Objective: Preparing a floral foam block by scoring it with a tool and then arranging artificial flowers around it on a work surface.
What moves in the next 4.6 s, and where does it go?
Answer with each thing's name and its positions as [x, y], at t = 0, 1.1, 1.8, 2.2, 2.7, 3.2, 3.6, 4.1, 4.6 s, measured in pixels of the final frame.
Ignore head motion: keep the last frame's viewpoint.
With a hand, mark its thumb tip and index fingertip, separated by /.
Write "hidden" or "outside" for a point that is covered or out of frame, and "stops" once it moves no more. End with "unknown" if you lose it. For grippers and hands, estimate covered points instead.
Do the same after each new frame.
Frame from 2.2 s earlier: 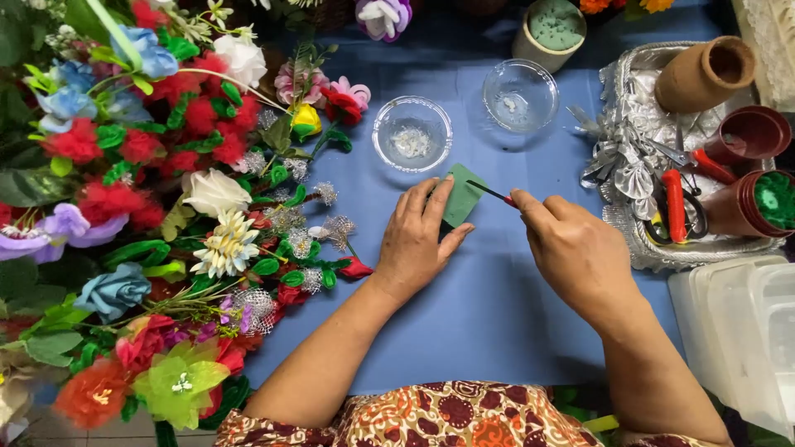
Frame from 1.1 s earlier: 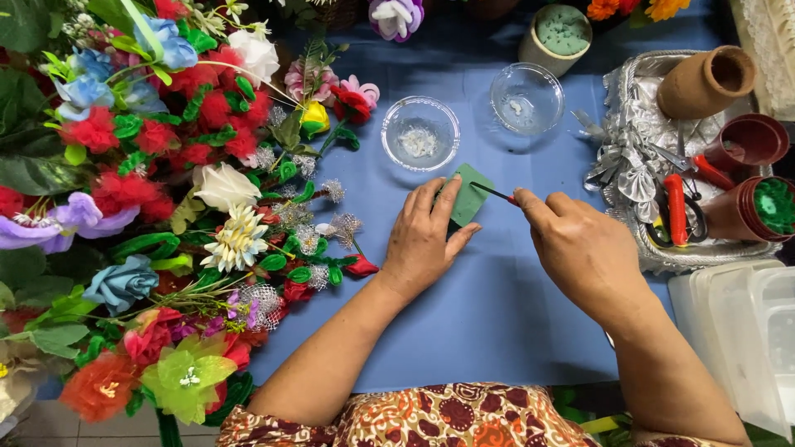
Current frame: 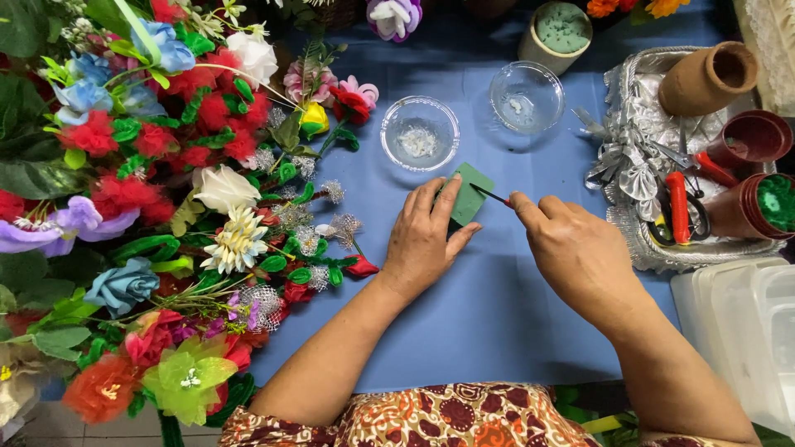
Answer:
red-handled knife: [508, 202] [506, 207] [502, 211] [505, 209] [503, 217] [499, 218] [495, 220] [506, 221] [520, 222]
left hand: [478, 226]/[456, 177] [479, 225]/[458, 177] [482, 227]/[460, 177] [481, 227]/[457, 178] [483, 233]/[464, 182] [483, 233]/[465, 184] [483, 233]/[465, 184] [487, 230]/[463, 183] [471, 210]/[456, 183]
right hand: [538, 218]/[519, 202] [533, 224]/[515, 207] [520, 228]/[510, 208] [534, 226]/[513, 206] [517, 237]/[508, 211] [514, 237]/[504, 212] [513, 239]/[501, 216] [532, 240]/[517, 219] [540, 239]/[529, 219]

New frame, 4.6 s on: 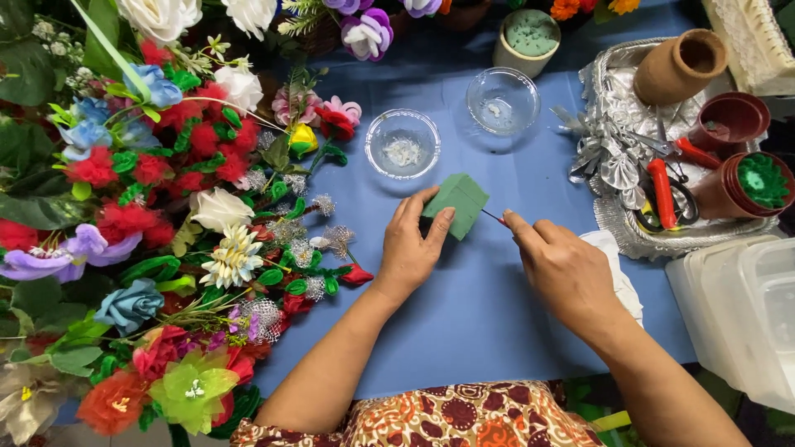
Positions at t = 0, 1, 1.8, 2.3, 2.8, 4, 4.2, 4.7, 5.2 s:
red-handled knife: [502, 221] [487, 219] [484, 220] [509, 222] [512, 230] [503, 217] [502, 217] [499, 218] [490, 222]
left hand: [452, 213]/[437, 189] [471, 226]/[434, 182] [479, 237]/[434, 173] [456, 215]/[433, 182] [451, 214]/[441, 187] [471, 235]/[448, 182] stops
right hand: [522, 236]/[510, 217] [502, 236]/[491, 217] [504, 239]/[491, 219] [524, 238]/[517, 221] [529, 247]/[519, 229] [517, 237]/[509, 217] [518, 237]/[508, 217] [516, 237]/[507, 217] [506, 240]/[496, 220]

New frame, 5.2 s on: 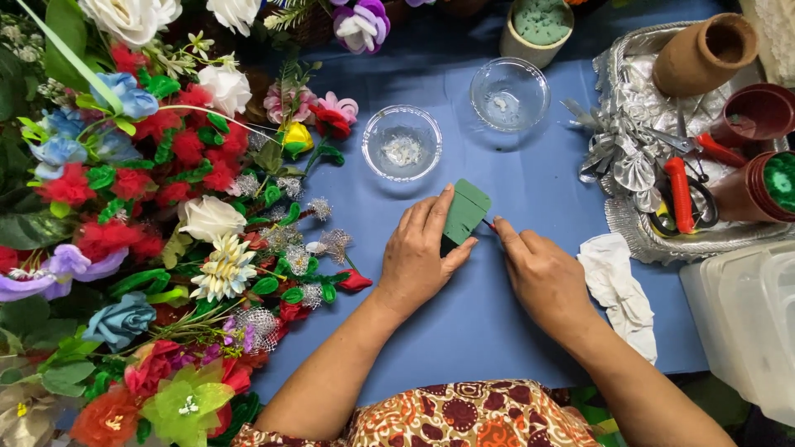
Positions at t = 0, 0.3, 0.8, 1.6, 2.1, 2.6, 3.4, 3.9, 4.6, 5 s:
large green floral foam block: [463, 214] [464, 214] [459, 219] [470, 226] [557, 178] [567, 171] stops
small green floral foam slice: hidden hidden [474, 162] [474, 162] [474, 162] [474, 162] [472, 154] [424, 164] [419, 176] [421, 171]
red-handled knife: [493, 227] [489, 227] [499, 229] [530, 232] [530, 232] [530, 232] hidden hidden hidden hidden
clear bowl with patterned rim: [401, 144] [401, 144] [401, 144] [401, 144] [401, 144] [398, 145] [417, 168] [417, 168] [422, 176] [422, 176]
left hand: [474, 241]/[449, 187] [474, 240]/[450, 186] [473, 241]/[445, 182] [479, 249]/[456, 181] [474, 249]/[464, 191] [431, 212]/[416, 171] [425, 209]/[421, 184] [408, 198]/[388, 164] [407, 206]/[398, 171] [410, 206]/[398, 172]
right hand: [511, 245]/[500, 224] [510, 246]/[496, 224] [512, 244]/[506, 223] [476, 258]/[483, 197] [558, 210]/[586, 162] [559, 194]/[582, 169] [481, 178]/[480, 138] [427, 188]/[427, 154] [431, 194]/[424, 162] [434, 163]/[436, 148]

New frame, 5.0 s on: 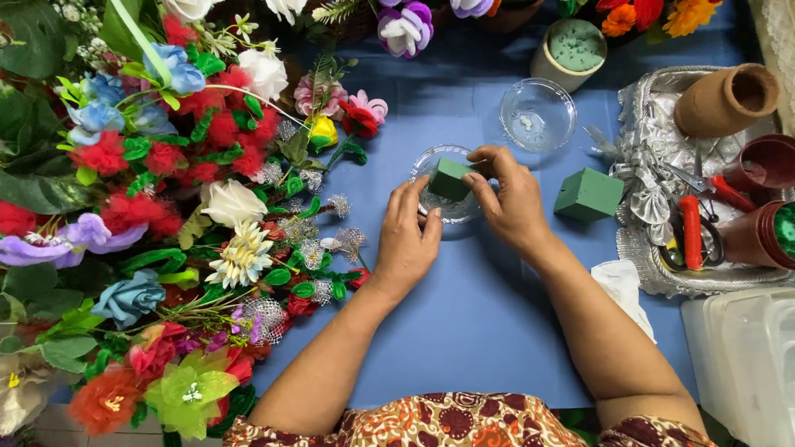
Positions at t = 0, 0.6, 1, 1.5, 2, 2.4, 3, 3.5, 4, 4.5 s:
right hand: [465, 174]/[468, 159] [457, 182]/[457, 157] [464, 185]/[460, 157] [457, 202]/[450, 175] [451, 204]/[450, 179] [452, 206]/[450, 183] [450, 208]/[453, 182] [452, 203]/[448, 174] [454, 205]/[444, 176] [454, 205]/[441, 178]

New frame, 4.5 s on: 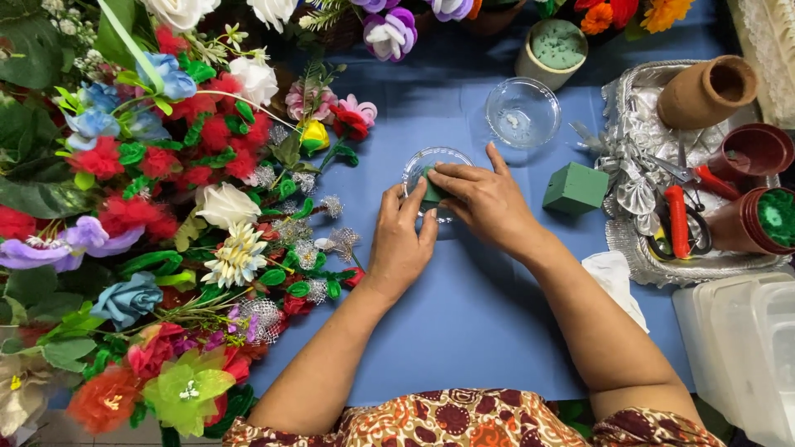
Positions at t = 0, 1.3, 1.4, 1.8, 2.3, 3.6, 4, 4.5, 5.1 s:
large green floral foam block: [575, 189] [575, 189] [575, 189] [575, 189] [575, 189] [574, 190] [565, 176] [619, 95] [585, 94]
left hand: [431, 212]/[423, 179] [431, 214]/[423, 177] [431, 214]/[423, 177] [431, 214]/[424, 170] [434, 215]/[428, 177] [440, 212]/[436, 179] [439, 213]/[436, 175] [438, 211]/[416, 166] [434, 210]/[407, 164]
right hand: [443, 202]/[430, 176] [441, 202]/[433, 181] [441, 202]/[433, 181] [440, 202]/[436, 172] [441, 204]/[434, 170] [565, 213]/[583, 155] [559, 200]/[573, 150] [605, 114]/[654, 58] [575, 114]/[589, 69]

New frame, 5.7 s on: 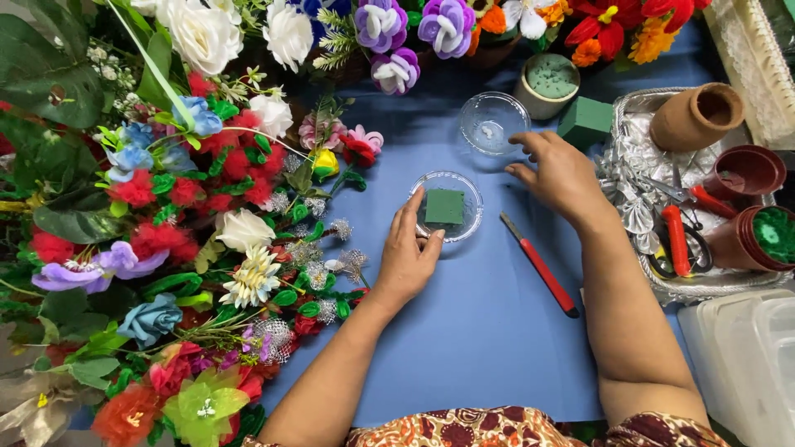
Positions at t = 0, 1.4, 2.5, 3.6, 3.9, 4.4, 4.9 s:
clear plain bowl: [494, 124] [468, 117] stops
left hand: [438, 233]/[420, 189] [437, 233]/[424, 192] [441, 232]/[429, 195] [438, 228]/[422, 192] [428, 219]/[416, 190] [408, 212]/[395, 185] [425, 222]/[415, 191]
right hand: [515, 170]/[513, 144] [521, 110]/[527, 75] [454, 223]/[448, 197] [526, 214]/[530, 209] [554, 204]/[557, 188] [524, 222]/[539, 214] [528, 230]/[537, 218]

